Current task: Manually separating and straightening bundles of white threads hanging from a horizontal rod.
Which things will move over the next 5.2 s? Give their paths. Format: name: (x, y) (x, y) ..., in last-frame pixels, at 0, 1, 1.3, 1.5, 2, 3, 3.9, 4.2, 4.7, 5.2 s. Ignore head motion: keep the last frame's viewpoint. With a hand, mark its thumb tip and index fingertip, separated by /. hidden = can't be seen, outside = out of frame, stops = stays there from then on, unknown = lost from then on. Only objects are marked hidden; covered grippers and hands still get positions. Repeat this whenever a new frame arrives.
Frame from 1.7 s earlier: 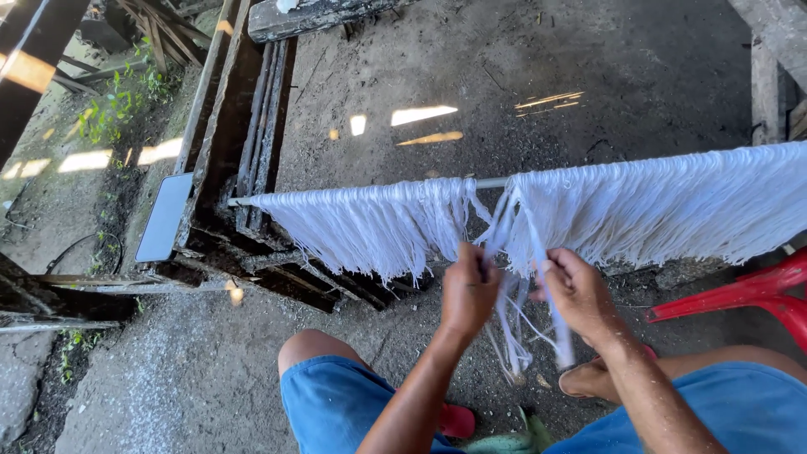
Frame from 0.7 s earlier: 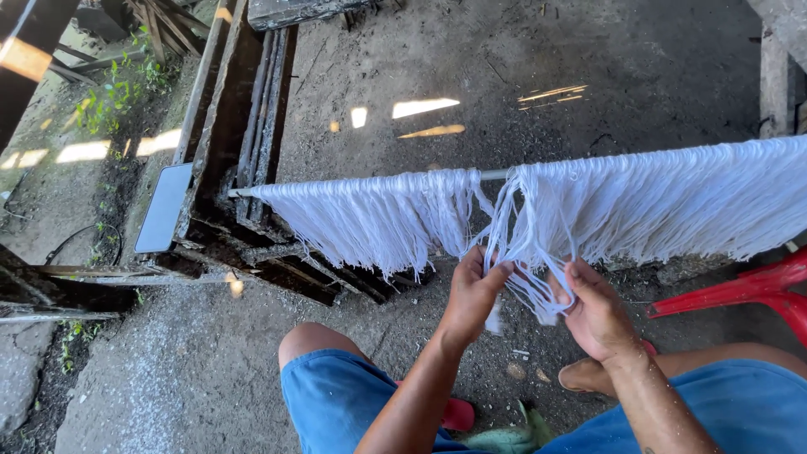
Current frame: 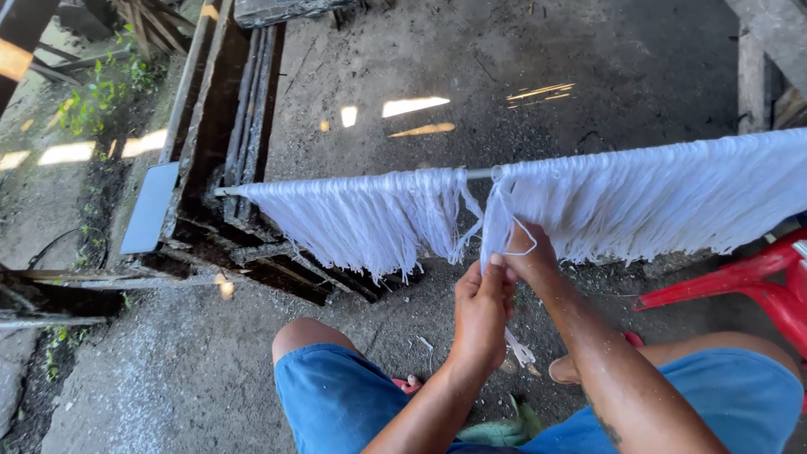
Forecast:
left hand: (496, 257)/(510, 278) (490, 265)/(493, 278) (492, 271)/(500, 277) (492, 280)/(495, 297) (492, 284)/(494, 288) (486, 286)/(475, 301) (490, 281)/(485, 294) (494, 284)/(493, 295) (470, 286)/(468, 289) (448, 282)/(449, 292)
right hand: (502, 232)/(506, 247) (529, 295)/(529, 297) (518, 264)/(509, 281) (530, 235)/(537, 250) (499, 276)/(493, 271) (541, 255)/(539, 257) (534, 264)/(534, 273) (487, 267)/(490, 275) (512, 269)/(503, 267) (531, 267)/(527, 258)

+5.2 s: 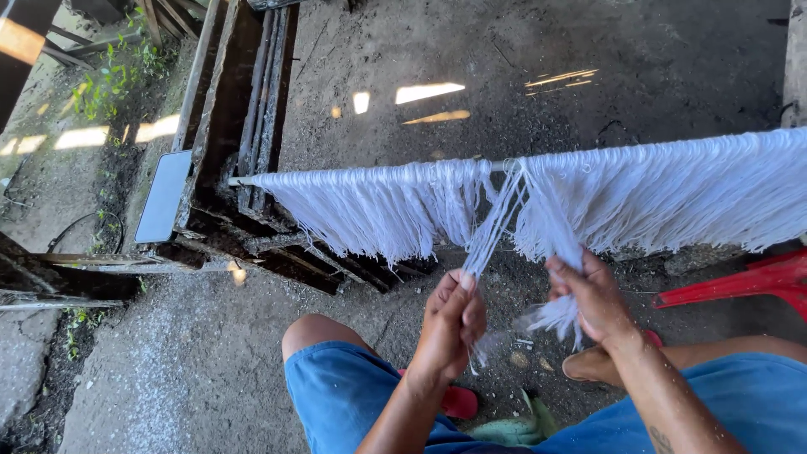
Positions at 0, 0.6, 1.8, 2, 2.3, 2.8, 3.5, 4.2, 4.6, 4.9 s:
bundle of white threads: (536, 227) (530, 237) (531, 238) (528, 236) (544, 223) (531, 237) (518, 239) (520, 238) stops
left hand: (470, 280)/(470, 291) (514, 271)/(515, 276) (500, 279)/(501, 284) (498, 283)/(494, 287) (484, 286)/(478, 294) (484, 289)/(490, 299) (537, 263)/(530, 256) (536, 271)/(528, 267) (535, 270)/(529, 275) (537, 257)/(533, 259)
right hand: (555, 266)/(550, 257) (528, 291)/(532, 292) (517, 273)/(510, 268) (511, 275)/(507, 277) (561, 244)/(561, 235) (519, 269)/(513, 277) (502, 328)/(498, 346) (536, 265)/(540, 270) (534, 264)/(534, 265) (536, 258)/(536, 274)

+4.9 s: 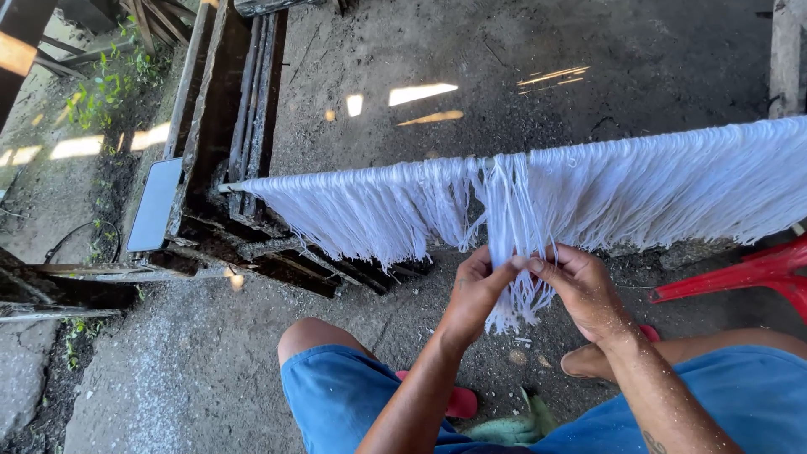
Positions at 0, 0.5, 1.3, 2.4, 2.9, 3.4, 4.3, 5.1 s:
bundle of white threads: (514, 233) (497, 237) (494, 232) (500, 234) (501, 234) (499, 230) (499, 233) (579, 213)
left hand: (526, 254)/(522, 256) (499, 265)/(495, 266) (495, 269)/(494, 272) (499, 262)/(497, 276) (500, 270)/(492, 275) (489, 274)/(482, 276) (499, 271)/(492, 284) (493, 284)/(494, 283)
right hand: (525, 255)/(526, 271) (559, 238)/(566, 243) (496, 264)/(489, 272) (507, 255)/(503, 255) (504, 258)/(504, 266) (541, 247)/(536, 250) (500, 268)/(500, 271) (608, 292)/(628, 290)

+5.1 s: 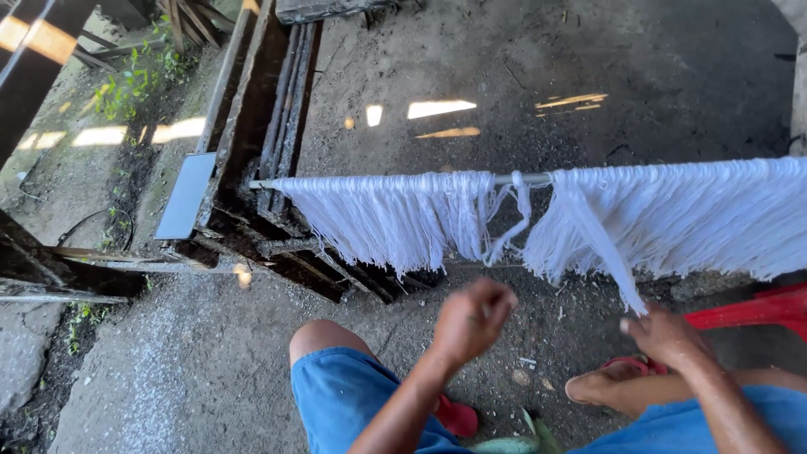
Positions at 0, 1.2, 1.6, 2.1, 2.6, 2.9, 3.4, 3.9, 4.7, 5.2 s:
bundle of white threads: (595, 237) (544, 227) (531, 226) (541, 236) (545, 199) (537, 247) (543, 256) (545, 253) (541, 252) (538, 249)
left hand: (511, 301)/(511, 299) (470, 198)/(478, 174) (483, 204)/(476, 171) (503, 266)/(504, 271) (494, 264)/(500, 286) (480, 278)/(455, 256) (546, 293)/(534, 293) (539, 287)/(539, 279) (517, 292)/(515, 297) (515, 306)/(513, 318)
right hand: (621, 319)/(640, 318) (547, 192)/(534, 192) (512, 236)/(503, 251) (528, 255)/(519, 270) (530, 206)/(538, 220) (512, 286)/(503, 311) (544, 277)/(535, 282) (541, 304)/(551, 305) (532, 285)/(532, 291) (566, 282)/(551, 281)

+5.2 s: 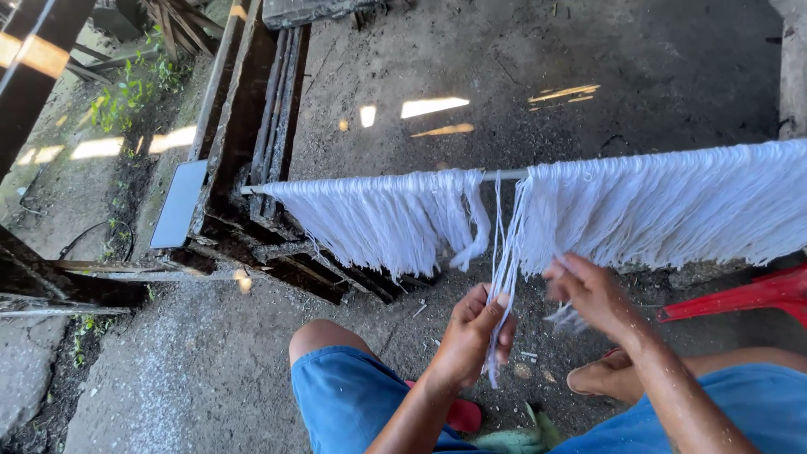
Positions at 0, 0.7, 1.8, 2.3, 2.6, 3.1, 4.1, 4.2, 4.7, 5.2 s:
bundle of white threads: (527, 240) (526, 237) (528, 242) (529, 240) (538, 234) (527, 235) (474, 194) (472, 196) (483, 194) (514, 190)
left hand: (505, 297)/(505, 309) (508, 302)/(505, 313) (512, 288)/(514, 291) (511, 284)/(504, 286) (481, 282)/(483, 288) (523, 315)/(528, 332) (459, 180)/(466, 163) (449, 182)/(456, 165) (482, 190)/(478, 185) (437, 193)/(439, 194)
right hand: (557, 271)/(544, 271) (536, 261)/(542, 273) (522, 271)/(521, 280) (514, 275)/(513, 278) (549, 266)/(552, 272) (533, 258)/(536, 248) (473, 214)/(482, 192) (469, 193)/(472, 185) (485, 210)/(489, 193) (516, 180)/(518, 176)

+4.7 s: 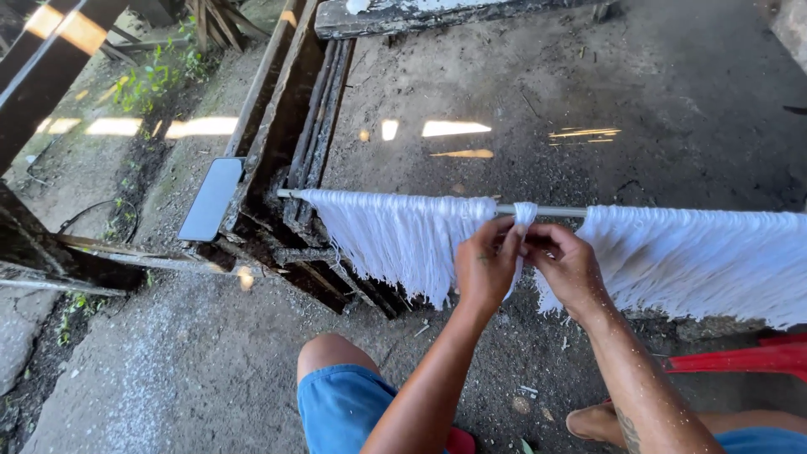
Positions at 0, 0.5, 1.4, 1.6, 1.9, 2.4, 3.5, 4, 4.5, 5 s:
bundle of white threads: (521, 230) (552, 230) (539, 239) (531, 248) (545, 277) (543, 283) (544, 286) (543, 285) (530, 284) (543, 283)
left hand: (523, 227)/(518, 221) (474, 223)/(476, 224) (506, 286)/(530, 314) (501, 281)/(521, 314) (484, 293)/(505, 297) (545, 300)/(544, 297) (550, 343)/(541, 337) (556, 333)/(553, 331) (523, 319)/(519, 316) (512, 317)/(513, 305)
right hand: (520, 246)/(525, 229) (556, 221)/(558, 216) (519, 251)/(527, 268) (536, 227)/(539, 230) (524, 304)/(513, 334) (560, 311)/(545, 301) (554, 322)/(551, 327) (545, 342)/(550, 320) (586, 337)/(563, 301) (573, 338)/(571, 338)

